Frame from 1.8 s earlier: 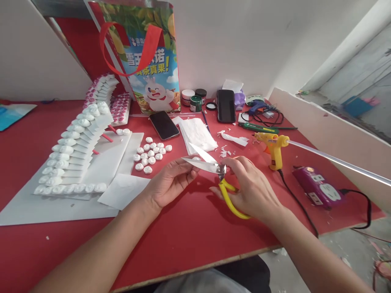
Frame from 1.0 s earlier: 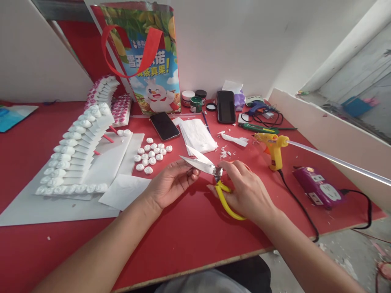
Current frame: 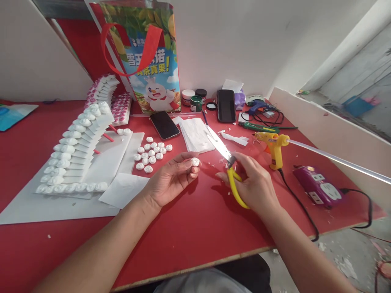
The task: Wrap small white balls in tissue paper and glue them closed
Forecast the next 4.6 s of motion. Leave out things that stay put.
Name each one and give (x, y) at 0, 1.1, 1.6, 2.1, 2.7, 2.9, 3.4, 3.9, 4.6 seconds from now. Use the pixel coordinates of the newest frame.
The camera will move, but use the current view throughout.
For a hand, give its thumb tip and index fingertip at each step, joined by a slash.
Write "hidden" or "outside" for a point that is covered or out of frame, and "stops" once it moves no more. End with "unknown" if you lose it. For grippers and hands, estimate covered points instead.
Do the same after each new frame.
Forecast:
yellow-handled scissors: (232, 169) (234, 157) stops
small white tissue-wrapped ball: (195, 162) (188, 155) (194, 161) (194, 165) (196, 165) (196, 166) (150, 135) (179, 153) (168, 148)
left hand: (195, 163)/(195, 156) (191, 161)/(192, 149) (197, 164)/(201, 157) (197, 165)/(197, 164) (197, 166)/(196, 165) (198, 167)/(196, 167) (161, 138)/(152, 136) (183, 156)/(181, 152) (169, 151)/(167, 150)
right hand: (221, 171)/(229, 157) (190, 150)/(190, 157) (194, 161)/(197, 165) (192, 166)/(195, 169) (194, 163)/(201, 168) (194, 165)/(203, 169) (200, 146)/(197, 158) (195, 161)/(193, 137) (245, 123)/(239, 132)

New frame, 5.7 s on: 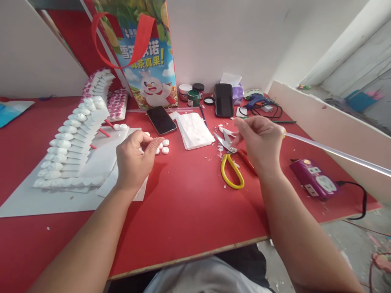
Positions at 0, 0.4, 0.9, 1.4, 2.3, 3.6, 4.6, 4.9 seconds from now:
white tissue sheet: (195, 130) (195, 130) (195, 130) (195, 130) (195, 130) (203, 121) (168, 144) (168, 146)
left hand: (161, 138)/(155, 147) (168, 141)/(165, 145) (176, 147)/(169, 154) (178, 149)/(171, 157) (182, 152)/(174, 161) (183, 154)/(175, 163) (165, 138)/(163, 129) (164, 138)/(162, 131)
right hand: (237, 123)/(237, 132) (225, 149)/(223, 153) (197, 144)/(199, 138) (201, 140)/(201, 140) (197, 145)/(201, 143) (221, 128)/(218, 134) (196, 150)/(201, 148) (227, 116)/(227, 110)

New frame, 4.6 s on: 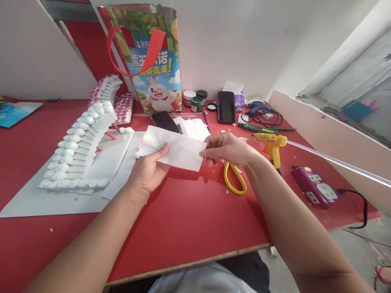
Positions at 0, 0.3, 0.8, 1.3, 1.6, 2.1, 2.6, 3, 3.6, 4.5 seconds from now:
white tissue sheet: (173, 149) (173, 150) (180, 157) (176, 160) (184, 169) (176, 166) (186, 164) (201, 162) (203, 164) (201, 170)
left hand: (170, 142)/(168, 134) (168, 143)/(167, 136) (177, 148)/(173, 141) (180, 150)/(181, 139) (188, 160)/(195, 150) (180, 158)/(183, 162) (187, 154)/(191, 144) (185, 148)/(188, 143) (180, 151)/(186, 146) (191, 159)/(194, 161)
right hand: (200, 155)/(205, 153) (230, 123)/(230, 117) (231, 125)/(224, 107) (220, 129)/(213, 122) (205, 146)/(196, 142) (247, 110)/(255, 92) (203, 137)/(205, 121) (196, 159)/(196, 153) (205, 146)/(197, 145) (195, 163)/(195, 161)

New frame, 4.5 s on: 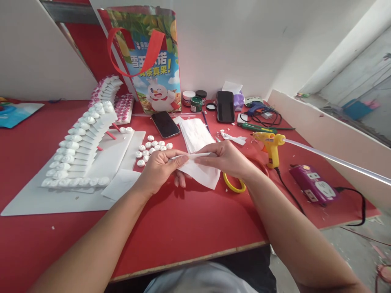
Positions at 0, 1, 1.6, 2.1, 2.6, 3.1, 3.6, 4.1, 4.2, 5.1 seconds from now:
white tissue sheet: (200, 168) (211, 169) (209, 171) (211, 176) (210, 177) (217, 177) (219, 176) (209, 172) (229, 187) (200, 163)
left hand: (191, 157)/(193, 160) (188, 157)/(192, 155) (191, 161)/(194, 157) (189, 161)/(192, 162) (193, 165)/(192, 163) (194, 166)/(193, 166) (190, 162)/(193, 158) (195, 166)/(190, 178) (193, 169)/(187, 178) (191, 162)/(185, 173)
right hand: (195, 161)/(195, 160) (216, 153)/(203, 150) (207, 164)/(193, 159) (205, 159)/(196, 159) (187, 171)/(202, 180) (191, 166)/(198, 175) (198, 160)/(201, 167) (199, 167)/(207, 174) (198, 168)/(207, 174) (197, 163)/(198, 167)

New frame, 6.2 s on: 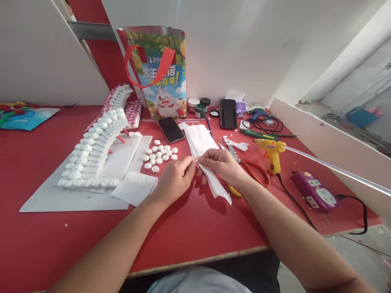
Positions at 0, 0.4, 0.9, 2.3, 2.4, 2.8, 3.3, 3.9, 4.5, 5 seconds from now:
white tissue sheet: (214, 181) (211, 181) (206, 187) (207, 183) (208, 182) (212, 179) (211, 180) (209, 182) (201, 180) (208, 176)
left hand: (196, 162)/(198, 167) (195, 161)/(193, 171) (189, 166)/(197, 160) (197, 164)/(207, 156) (197, 163)/(206, 156) (192, 159)/(196, 159) (195, 163)/(202, 160) (196, 161)/(200, 160) (194, 156)/(192, 157) (192, 157)/(192, 157)
right hand: (197, 160)/(202, 164) (197, 161)/(202, 165) (194, 162)/(202, 167) (199, 159)/(203, 161) (198, 159)/(202, 160) (193, 161)/(199, 163) (195, 162)/(201, 162) (194, 162)/(199, 163) (194, 154)/(193, 160) (192, 157)/(199, 160)

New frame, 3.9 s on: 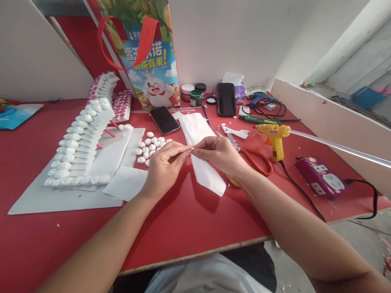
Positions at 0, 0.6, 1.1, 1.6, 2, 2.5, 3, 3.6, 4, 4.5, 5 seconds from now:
white tissue sheet: (207, 173) (199, 172) (205, 168) (207, 172) (209, 173) (206, 166) (210, 175) (208, 174) (204, 164) (206, 164) (197, 151)
left hand: (191, 151)/(197, 150) (189, 146)/(187, 148) (187, 148)/(188, 148) (188, 152)/(194, 154) (191, 152)/(199, 151) (185, 147)/(189, 149) (187, 149)/(194, 149) (188, 148)/(194, 148) (185, 146)/(188, 147) (186, 148)/(191, 150) (184, 145)/(188, 145)
right hand: (189, 153)/(195, 154) (189, 144)/(188, 151) (187, 148)/(195, 150) (191, 151)/(196, 153) (192, 152)/(196, 153) (187, 150)/(193, 149) (190, 148)/(194, 159) (189, 148)/(193, 158) (192, 141)/(197, 156) (186, 147)/(191, 165) (189, 148)/(188, 157)

